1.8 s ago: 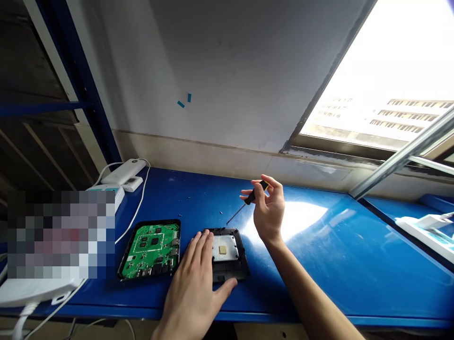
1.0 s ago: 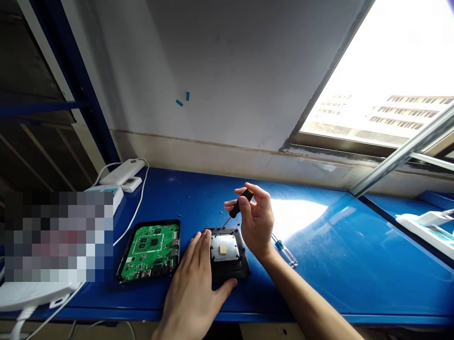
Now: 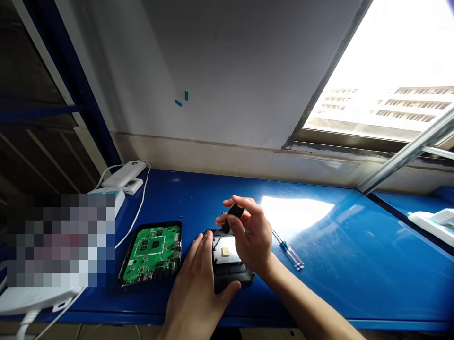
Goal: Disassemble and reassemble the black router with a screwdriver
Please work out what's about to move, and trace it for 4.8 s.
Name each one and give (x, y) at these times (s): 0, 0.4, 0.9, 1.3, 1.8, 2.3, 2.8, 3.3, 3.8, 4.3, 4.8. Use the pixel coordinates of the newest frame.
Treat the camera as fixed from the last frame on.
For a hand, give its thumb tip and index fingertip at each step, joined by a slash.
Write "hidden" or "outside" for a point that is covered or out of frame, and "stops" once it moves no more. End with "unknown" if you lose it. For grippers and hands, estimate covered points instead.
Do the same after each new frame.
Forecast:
left hand: (230, 278)/(210, 234) (232, 278)/(210, 234) (229, 277)/(214, 238) (229, 277)/(214, 245) stops
right hand: (229, 216)/(232, 201) (232, 214)/(233, 199) (221, 219)/(222, 204) (222, 223)/(219, 208) (226, 218)/(226, 210) (225, 214)/(224, 208) (228, 215)/(224, 209) (241, 213)/(228, 205) (235, 219)/(229, 207) (234, 217)/(229, 205) (243, 214)/(230, 203)

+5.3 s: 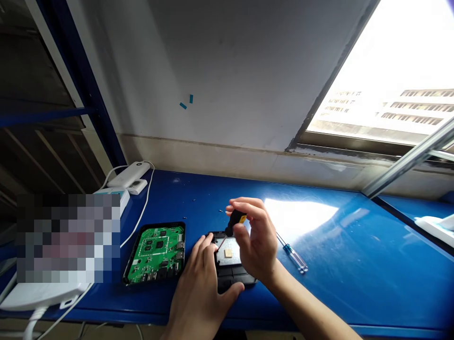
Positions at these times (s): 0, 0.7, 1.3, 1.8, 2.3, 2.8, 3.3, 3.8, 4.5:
black and yellow screwdriver: (230, 230) (230, 227) (241, 218) (235, 222) (232, 224) (235, 227) (232, 224) (240, 214) (238, 217)
right hand: (237, 221)/(234, 208) (240, 216)/(233, 203) (251, 200)/(249, 190) (249, 205)/(247, 195) (248, 211)/(243, 199) (252, 212)/(242, 200) (241, 213)/(237, 196) (250, 200)/(250, 187) (247, 204)/(246, 191)

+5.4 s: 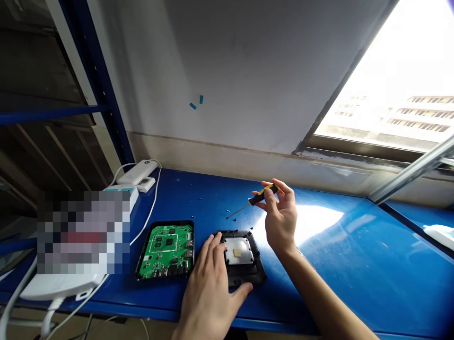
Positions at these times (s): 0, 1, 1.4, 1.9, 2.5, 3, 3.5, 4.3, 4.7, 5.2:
black and yellow screwdriver: (255, 199) (255, 218) (254, 220) (255, 221) (258, 223) (261, 226) (260, 231) (264, 228) (260, 233) (262, 234)
right hand: (266, 190)/(270, 183) (254, 199)/(253, 190) (252, 201)/(251, 192) (252, 202)/(252, 193) (262, 202)/(259, 198) (264, 199)/(262, 203) (263, 203)/(261, 207) (275, 201)/(265, 203) (266, 206)/(261, 210) (274, 211)/(258, 212)

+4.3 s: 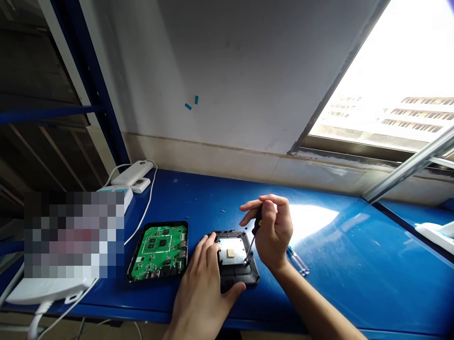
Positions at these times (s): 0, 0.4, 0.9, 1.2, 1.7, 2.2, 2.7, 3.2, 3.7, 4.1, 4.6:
black and yellow screwdriver: (256, 228) (252, 232) (254, 233) (251, 232) (252, 233) (251, 235) (249, 235) (251, 232) (252, 231) (252, 234) (251, 235)
right hand: (268, 201)/(258, 202) (259, 206)/(254, 209) (266, 211)/(251, 211) (260, 212)/(252, 212) (257, 206)/(254, 210) (249, 215)/(252, 212) (246, 213)/(249, 212) (252, 210)/(252, 207) (259, 208)/(253, 205) (251, 211)/(252, 210) (252, 212)/(252, 210)

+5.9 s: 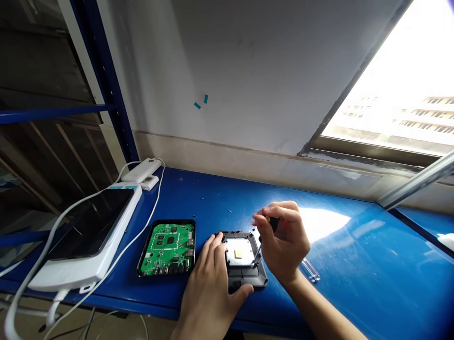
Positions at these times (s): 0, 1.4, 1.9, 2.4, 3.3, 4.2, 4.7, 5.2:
black and yellow screwdriver: (262, 239) (263, 232) (264, 234) (265, 233) (264, 233) (271, 218) (266, 228) (268, 226)
left hand: (245, 283)/(227, 248) (246, 282)/(226, 248) (244, 282)/(226, 248) (246, 281)/(227, 248) (241, 279)/(227, 247) (240, 278)/(227, 248) stops
right hand: (258, 214)/(263, 213) (270, 211)/(267, 211) (276, 214)/(265, 210) (283, 209)/(268, 208) (267, 208)/(263, 204) (279, 198)/(283, 194) (269, 202)/(264, 202) (279, 201)/(274, 198)

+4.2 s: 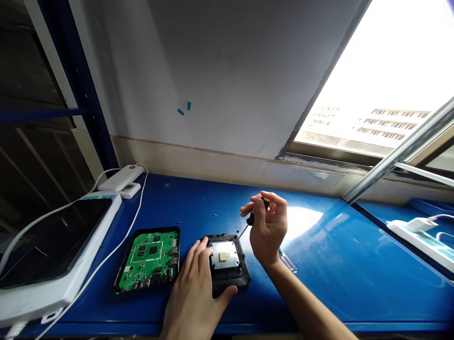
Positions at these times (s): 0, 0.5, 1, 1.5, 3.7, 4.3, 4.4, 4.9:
black and yellow screwdriver: (250, 219) (246, 229) (248, 227) (248, 215) (230, 212) (234, 207) (232, 204) (248, 206)
right hand: (257, 199)/(260, 196) (248, 204)/(244, 204) (257, 202)/(253, 200) (261, 198)/(259, 194) (235, 195)/(235, 204) (239, 194)/(239, 197) (239, 193)/(238, 196) (242, 202)/(243, 202)

